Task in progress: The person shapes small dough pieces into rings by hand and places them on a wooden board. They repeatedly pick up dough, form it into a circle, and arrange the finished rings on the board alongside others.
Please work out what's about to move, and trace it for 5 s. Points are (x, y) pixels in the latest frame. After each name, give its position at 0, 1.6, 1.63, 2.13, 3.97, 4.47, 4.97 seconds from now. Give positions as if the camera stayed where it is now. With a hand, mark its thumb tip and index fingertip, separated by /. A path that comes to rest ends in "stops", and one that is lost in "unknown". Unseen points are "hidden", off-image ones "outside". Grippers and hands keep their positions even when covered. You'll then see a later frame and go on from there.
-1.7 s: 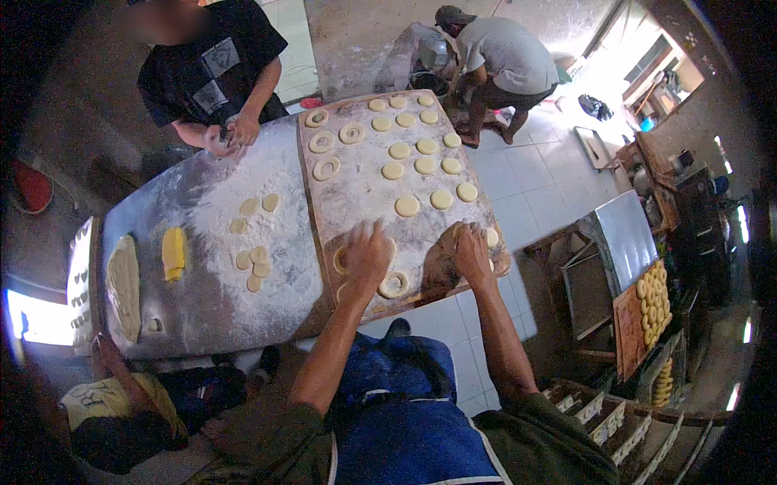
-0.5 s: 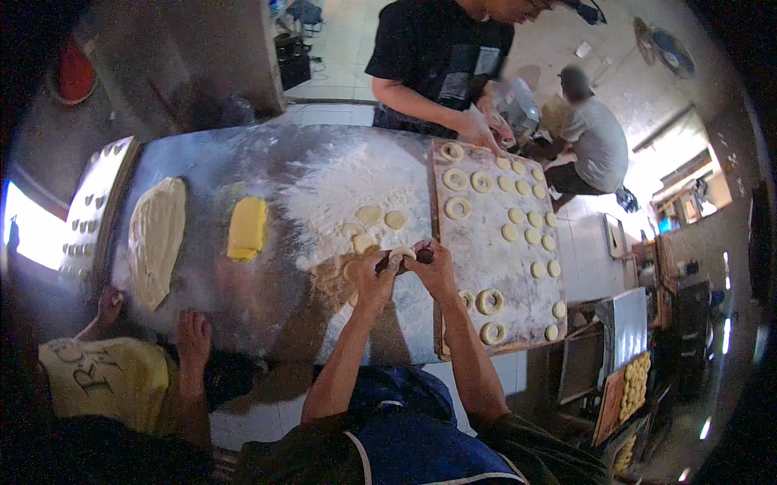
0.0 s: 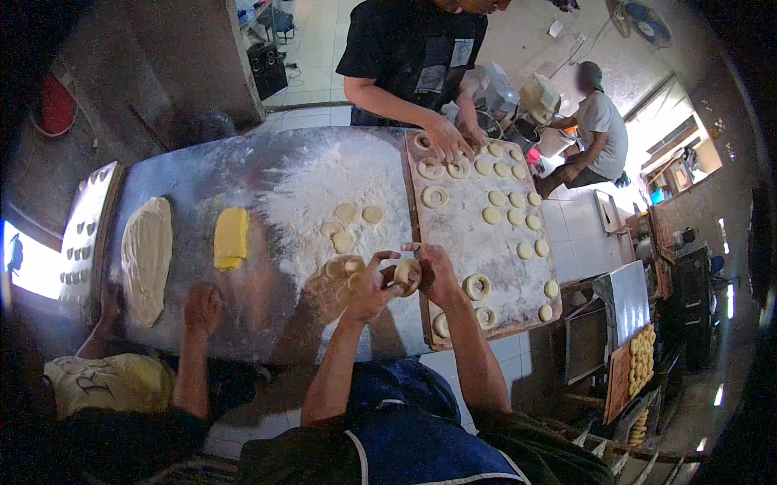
dough piece: (407, 274) (517, 309) stops
dough piece: (545, 313) (545, 313) (545, 313) (543, 307) (413, 282) (468, 288) (495, 299)
left hand: (400, 282)/(393, 255) (495, 297)/(490, 286) (495, 294)/(490, 286) (510, 306)/(503, 293) (408, 297)/(403, 272) (455, 276)/(453, 287) (484, 278)/(484, 291)
right hand: (418, 250)/(407, 252) (516, 315)/(517, 316) (515, 314)/(521, 310) (533, 313)/(538, 307) (423, 271)/(420, 278) (468, 273)/(464, 298) (503, 284)/(488, 296)

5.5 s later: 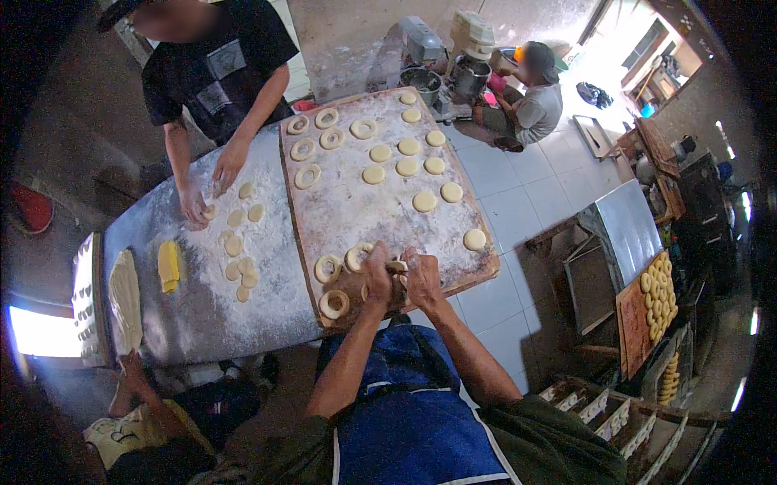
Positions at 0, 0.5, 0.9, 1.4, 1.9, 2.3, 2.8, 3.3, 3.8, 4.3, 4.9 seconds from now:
dough piece: (397, 266) (404, 242) stops
dough piece: (475, 239) (475, 239) (474, 241) (377, 234) (261, 248) (255, 264) (280, 267) (364, 258) (420, 277) (457, 269) (449, 269)
left hand: (392, 257)/(382, 243) (391, 227)/(383, 218) (382, 235)/(378, 221) (382, 283)/(373, 264) (264, 280)/(255, 270) (259, 266)/(264, 264) (271, 276)/(269, 256) (351, 247)/(352, 248) (414, 259)/(408, 255) (441, 249)/(436, 247) (431, 201)/(426, 192)
right hand: (403, 252)/(399, 268) (440, 249)/(453, 232) (472, 243)/(479, 238) (379, 239)/(381, 230) (268, 249)/(278, 238) (264, 267)/(269, 252) (308, 245)/(312, 256) (369, 240)/(365, 266) (426, 254)/(419, 277) (453, 275)/(456, 278) (443, 196)/(441, 185)

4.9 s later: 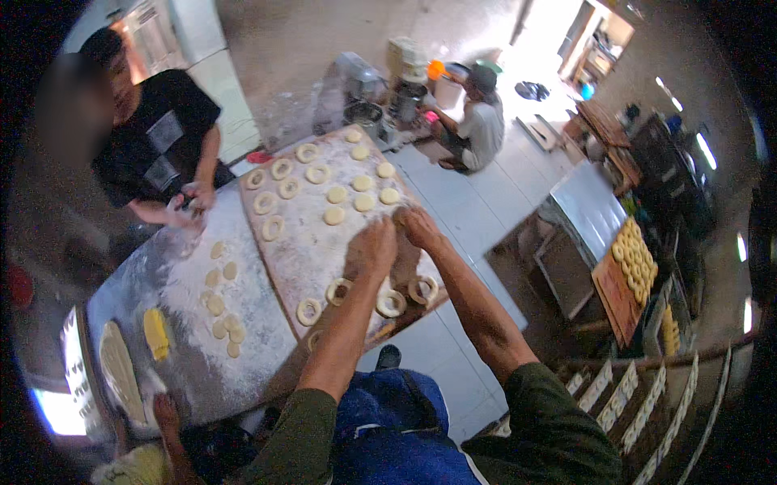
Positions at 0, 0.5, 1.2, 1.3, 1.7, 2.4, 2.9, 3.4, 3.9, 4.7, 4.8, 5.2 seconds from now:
dough piece: (402, 217) (352, 248) (248, 299) (250, 301) (263, 302) (348, 281) (412, 278) (455, 267) stops
dough piece: (378, 227) (275, 292) hidden hidden hidden (214, 326) stops
dough piece: (237, 333) (237, 333) (237, 333) (237, 333) (237, 333) (237, 333) (237, 333) (237, 333) (245, 333) (261, 331) (257, 336) (249, 352)
left hand: (392, 230)/(385, 223) (280, 295)/(265, 283) (252, 302)/(254, 298) (252, 302)/(258, 299) (265, 305)/(259, 289) (328, 269)/(335, 275) (399, 263)/(404, 266) (440, 250)/(437, 251) (459, 271)/(450, 255) (260, 336)/(262, 330) (255, 341)/(259, 335) (248, 349)/(254, 343)
right hand: (402, 223)/(398, 213) (356, 252)/(361, 247) (259, 301)/(261, 291) (260, 304)/(262, 291) (270, 302)/(262, 285) (353, 255)/(354, 286) (424, 258)/(417, 283) (450, 271)/(452, 272) (460, 277)/(474, 261) (270, 339)/(271, 327) (259, 342)/(261, 333) (254, 354)/(248, 334)

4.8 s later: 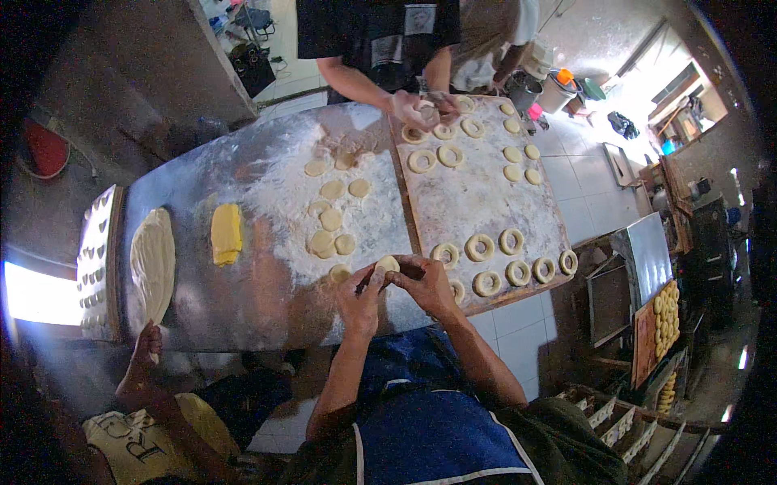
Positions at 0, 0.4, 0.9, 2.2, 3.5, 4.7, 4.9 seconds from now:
dough piece: (386, 267) (379, 281) (421, 266) (541, 238) stops
dough piece: (339, 274) (339, 274) (339, 274) (339, 274) (366, 273) (488, 249) (517, 250)
left hand: (379, 271)/(380, 266) (370, 278)/(373, 273) (410, 257)/(408, 255) (527, 223)/(515, 214) (358, 278)/(361, 279) (481, 232)/(478, 247) (509, 248)/(502, 238)
right hand: (392, 274)/(391, 265) (381, 286)/(378, 262) (433, 245)/(421, 267) (540, 244)/(543, 238) (366, 281)/(365, 269) (502, 230)/(481, 253) (527, 230)/(516, 256)

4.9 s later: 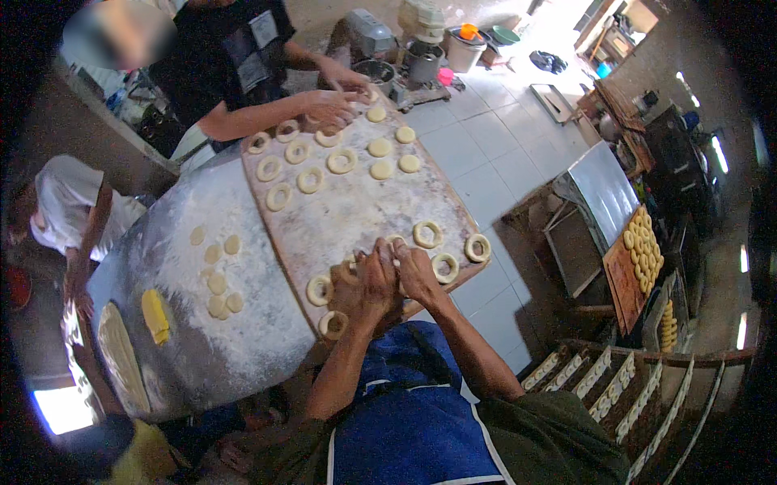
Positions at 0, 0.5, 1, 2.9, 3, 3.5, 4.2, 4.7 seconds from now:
dough piece: (396, 261) (467, 213) (457, 215) stops
dough piece: (234, 302) (234, 302) (234, 302) (294, 293) (296, 293) (330, 263) (303, 250) (297, 261)
left hand: (389, 260)/(382, 249) (448, 189)/(440, 194) (439, 211)/(434, 191) (277, 302)/(274, 290) (277, 296)/(278, 285) (305, 260)/(317, 253) (281, 254)/(280, 257) (267, 274)/(255, 271)
right hand: (399, 237)/(401, 265) (468, 217)/(472, 213) (468, 220)/(473, 204) (303, 267)/(301, 280) (311, 261)/(306, 280) (324, 243)/(336, 269) (312, 258)/(318, 247) (322, 290)/(319, 266)

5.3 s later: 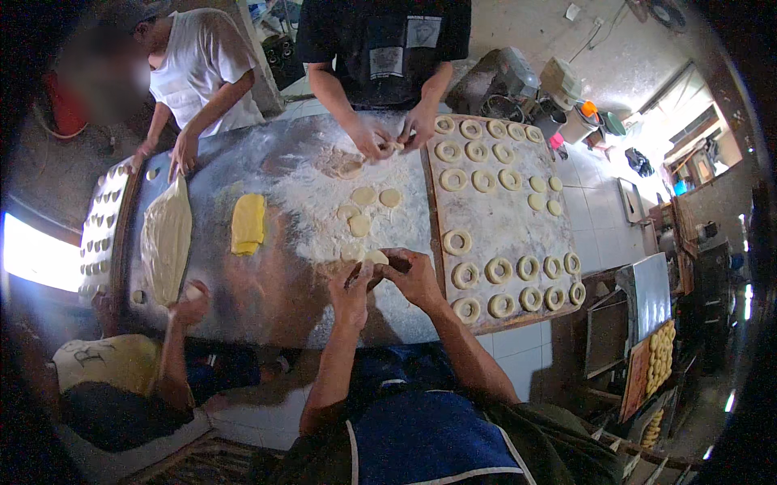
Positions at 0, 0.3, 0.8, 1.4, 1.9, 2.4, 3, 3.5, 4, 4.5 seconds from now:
dough piece: (375, 258) (378, 269) (426, 266) (480, 255) (502, 255) (491, 239) stops
dough piece: (351, 252) (351, 252) (351, 252) (351, 252) (351, 252) (351, 252) (337, 259) (382, 266) (394, 279) (453, 262)
left hand: (371, 265)/(371, 263) (377, 272)/(374, 265) (408, 255)/(410, 256) (461, 240)/(468, 243) (487, 241)/(487, 254) (469, 226)/(461, 215) (347, 258)/(331, 249) (376, 278)/(370, 271) (393, 293)/(390, 263) (432, 249)/(443, 258)
right hand: (379, 269)/(381, 254) (382, 277)/(383, 253) (443, 244)/(430, 263) (492, 234)/(480, 262) (514, 238)/(506, 262) (499, 246)/(508, 226) (472, 285)/(472, 269) (387, 277)/(389, 260) (407, 260)/(401, 256) (460, 246)/(451, 265)

